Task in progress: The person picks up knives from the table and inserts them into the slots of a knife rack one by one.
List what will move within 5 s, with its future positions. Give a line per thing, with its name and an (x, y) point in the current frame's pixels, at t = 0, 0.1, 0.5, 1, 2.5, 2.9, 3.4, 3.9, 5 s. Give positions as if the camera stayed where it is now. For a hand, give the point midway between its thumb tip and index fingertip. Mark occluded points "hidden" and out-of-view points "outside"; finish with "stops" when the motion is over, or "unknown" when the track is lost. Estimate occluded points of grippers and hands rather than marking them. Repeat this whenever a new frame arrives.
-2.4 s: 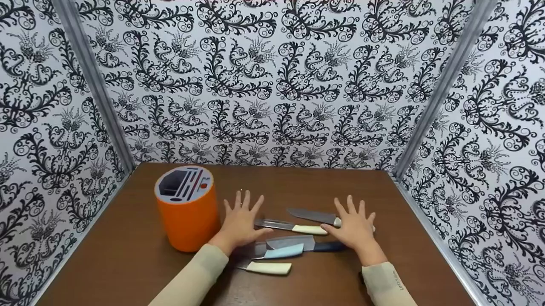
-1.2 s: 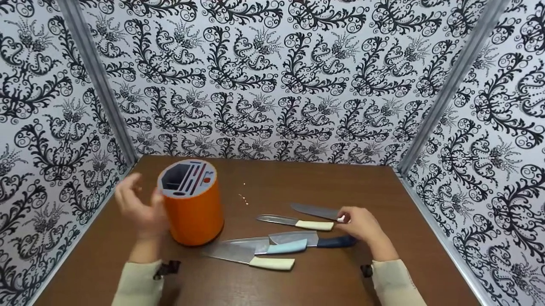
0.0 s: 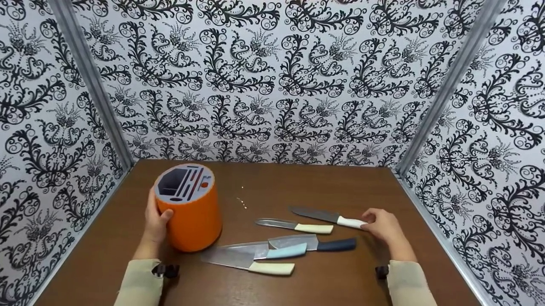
white-handled knife: (335, 218) (335, 218) (335, 218) (335, 219) (346, 203) (350, 202) (351, 200) (338, 194) (320, 204)
right hand: (364, 225) (365, 225) (369, 228) (372, 231) (380, 195) (379, 191) (373, 187) (369, 177) (344, 184)

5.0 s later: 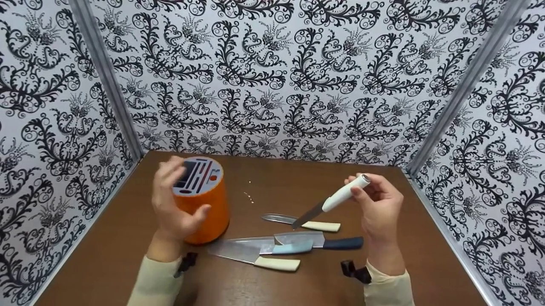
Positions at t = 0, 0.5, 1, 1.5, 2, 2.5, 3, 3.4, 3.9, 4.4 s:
white-handled knife: (330, 202) (322, 210) (314, 218) (313, 219) (312, 218) (311, 219) (295, 216) (264, 202) (213, 193) (183, 177)
left hand: (198, 188) (293, 205) (316, 215) (319, 219) (320, 220) (319, 221) (304, 214) (270, 199) (216, 185) (179, 163)
right hand: (356, 183) (340, 192) (322, 204) (319, 206) (319, 206) (317, 207) (324, 198) (304, 182) (250, 187) (220, 195)

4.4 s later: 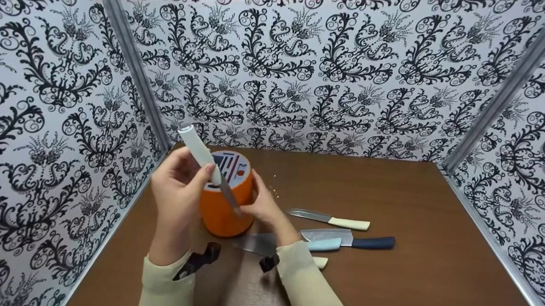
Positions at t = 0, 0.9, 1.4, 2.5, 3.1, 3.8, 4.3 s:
white-handled knife: (213, 173) (200, 133) (192, 120) (197, 122) (210, 126) (223, 146) (224, 147)
left hand: (210, 159) (191, 115) (182, 100) (189, 103) (206, 110) (223, 139) (224, 142)

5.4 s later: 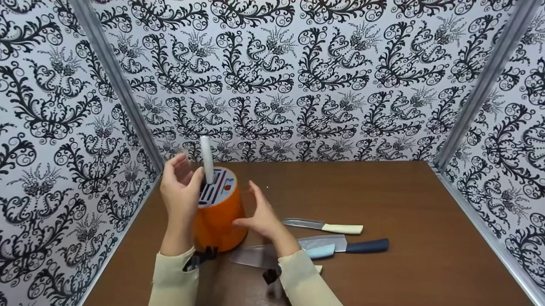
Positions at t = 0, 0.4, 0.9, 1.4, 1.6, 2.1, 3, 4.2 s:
left hand: (196, 164) (211, 175) (260, 177) (278, 183) (280, 186) (284, 189) (188, 175) (194, 183)
right hand: (244, 203) (269, 197) (311, 191) (354, 187) (354, 189) (354, 200) (355, 218) (353, 219)

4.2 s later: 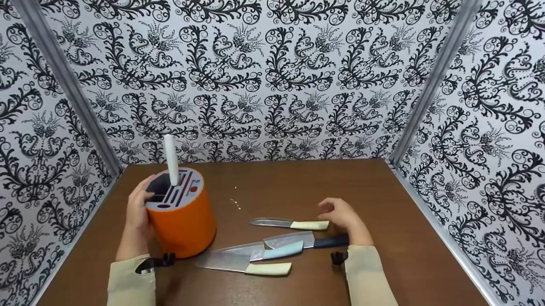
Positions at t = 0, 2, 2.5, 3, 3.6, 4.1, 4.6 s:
small cream-handled knife: (290, 224) (290, 224) (291, 224) (291, 222) (289, 211) (297, 200) (304, 193)
right hand: (320, 214) (319, 223) (321, 229) (321, 229) (316, 211) (313, 191) (321, 182)

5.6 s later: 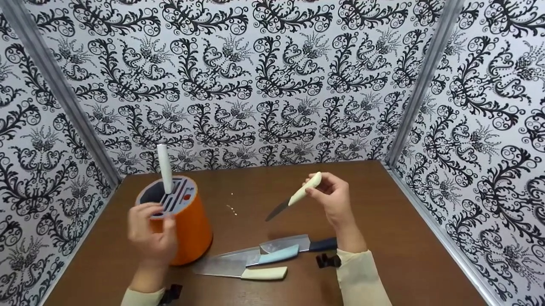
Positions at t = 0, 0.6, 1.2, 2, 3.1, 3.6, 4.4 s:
small cream-handled knife: (293, 198) (284, 210) (270, 224) (263, 225) (178, 218) (156, 215) (146, 213)
left hand: (166, 214) (263, 213) (272, 222) (270, 222) (176, 210) (150, 204) (136, 202)
right hand: (308, 185) (294, 196) (270, 214) (262, 216) (206, 202) (187, 198) (182, 196)

